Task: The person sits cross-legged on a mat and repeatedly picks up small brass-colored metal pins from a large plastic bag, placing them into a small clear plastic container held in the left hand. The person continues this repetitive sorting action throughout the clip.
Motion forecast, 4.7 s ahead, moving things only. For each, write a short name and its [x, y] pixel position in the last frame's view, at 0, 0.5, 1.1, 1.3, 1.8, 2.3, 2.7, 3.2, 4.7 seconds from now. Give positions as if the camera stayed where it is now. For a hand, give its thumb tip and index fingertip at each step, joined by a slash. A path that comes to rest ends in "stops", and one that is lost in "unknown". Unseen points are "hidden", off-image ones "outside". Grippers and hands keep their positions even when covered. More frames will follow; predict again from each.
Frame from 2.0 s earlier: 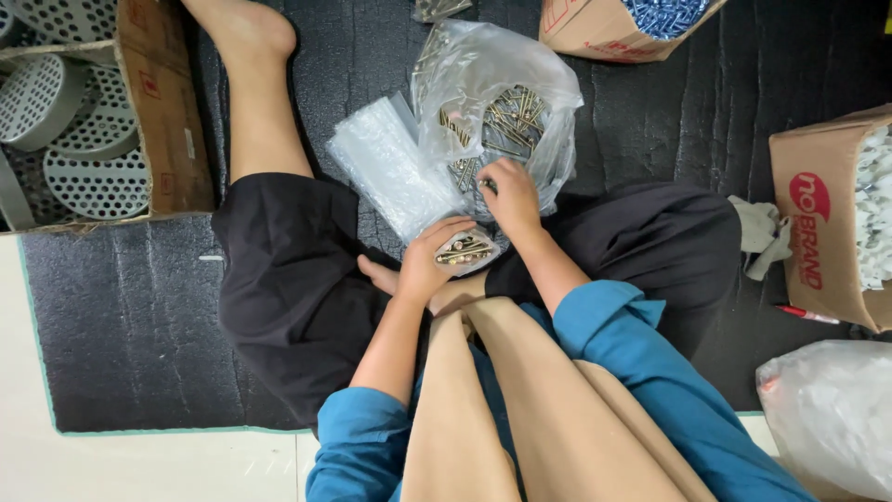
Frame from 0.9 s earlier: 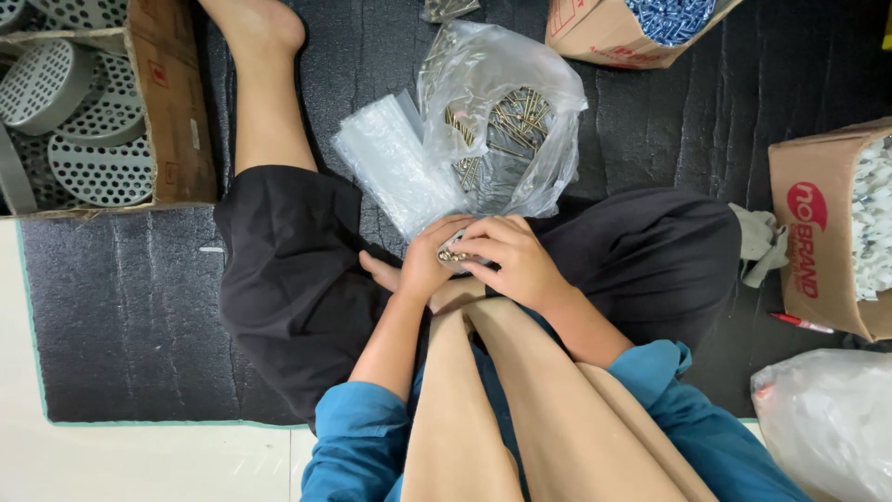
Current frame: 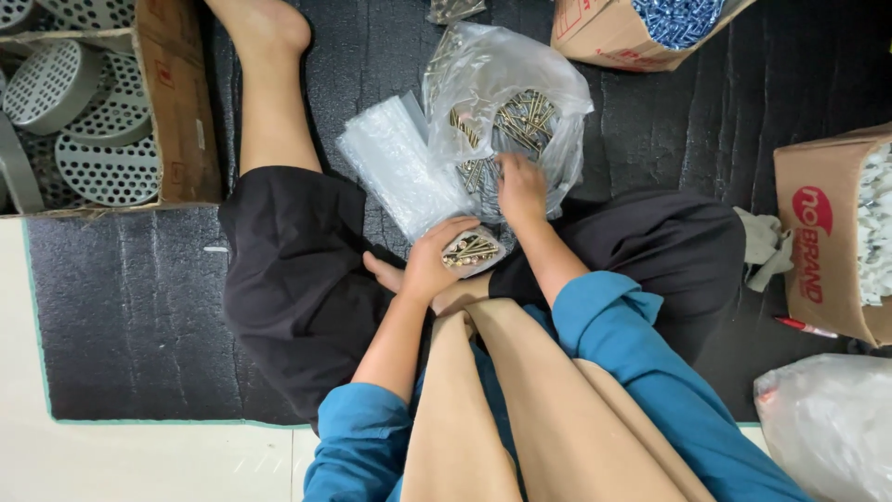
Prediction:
brass pin: hidden [519, 198] [475, 256] hidden hidden hidden hidden hidden hidden
right hand: [501, 181]/[499, 158] [508, 209]/[520, 169] [481, 264]/[474, 250] [488, 264]/[479, 247] [488, 280]/[469, 258] [467, 289]/[453, 261] [462, 290]/[444, 263] [458, 288]/[443, 262] [512, 168]/[520, 160]

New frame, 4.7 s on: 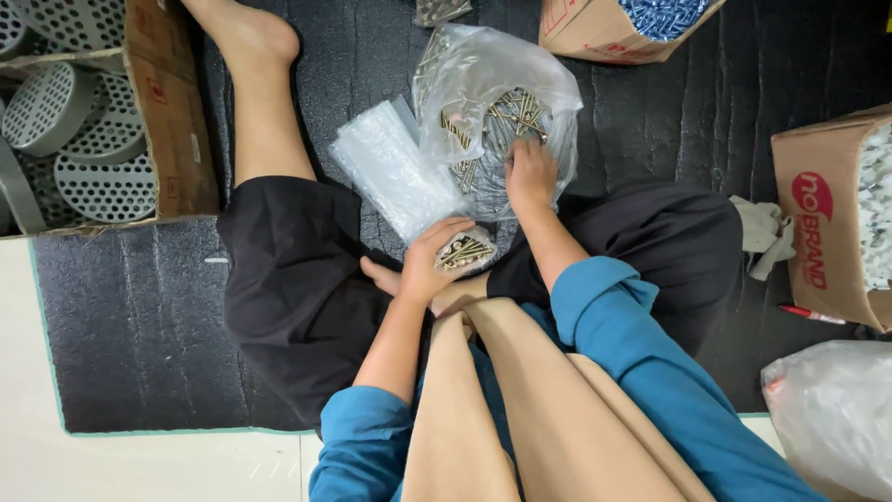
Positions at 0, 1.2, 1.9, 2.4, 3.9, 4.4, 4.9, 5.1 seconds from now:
small bunch of brass pins: hidden [491, 246] [499, 250] [469, 262] hidden [524, 230] [459, 259] [461, 257]
left hand: [486, 264]/[475, 225] [460, 255]/[458, 216] [468, 263]/[471, 216] [469, 266]/[461, 215] [471, 269]/[459, 213] [475, 264]/[462, 215] stops
right hand: [507, 167]/[514, 158] [483, 245]/[482, 235] [495, 254]/[495, 244] [469, 265]/[468, 254] [477, 268]/[464, 249] [510, 236]/[510, 211] [466, 261]/[460, 249] [476, 257]/[464, 244]

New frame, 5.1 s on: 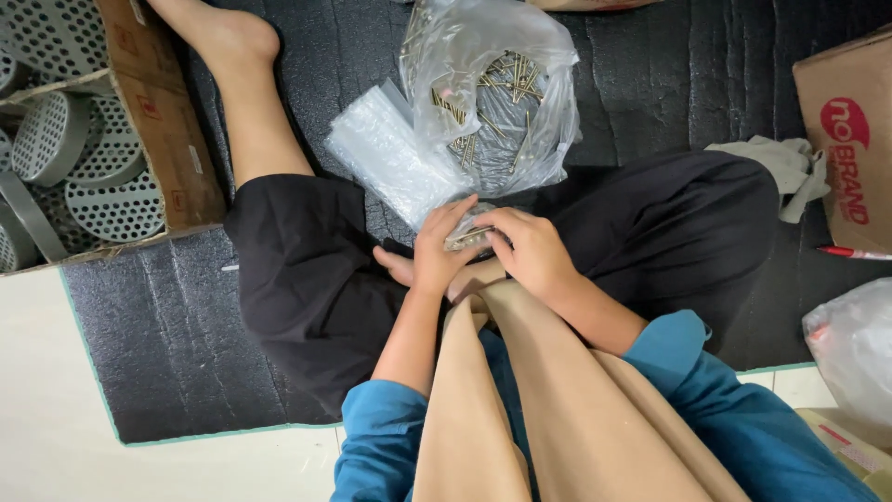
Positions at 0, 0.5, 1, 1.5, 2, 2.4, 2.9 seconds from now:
brass pin: [524, 138] [524, 138] [524, 138] [524, 138] [510, 149] [501, 157] [503, 155]
left hand: [488, 240]/[475, 195] [490, 241]/[472, 196] [494, 242]/[472, 196] [492, 237]/[482, 213] [498, 248]/[483, 210] [491, 244]/[481, 207] [492, 246]/[480, 203]
right hand: [489, 232]/[475, 221] [504, 227]/[495, 204] [504, 217]/[502, 191] [498, 225]/[492, 208] [503, 165]/[509, 129] [498, 162]/[499, 152] [500, 163]/[503, 149]

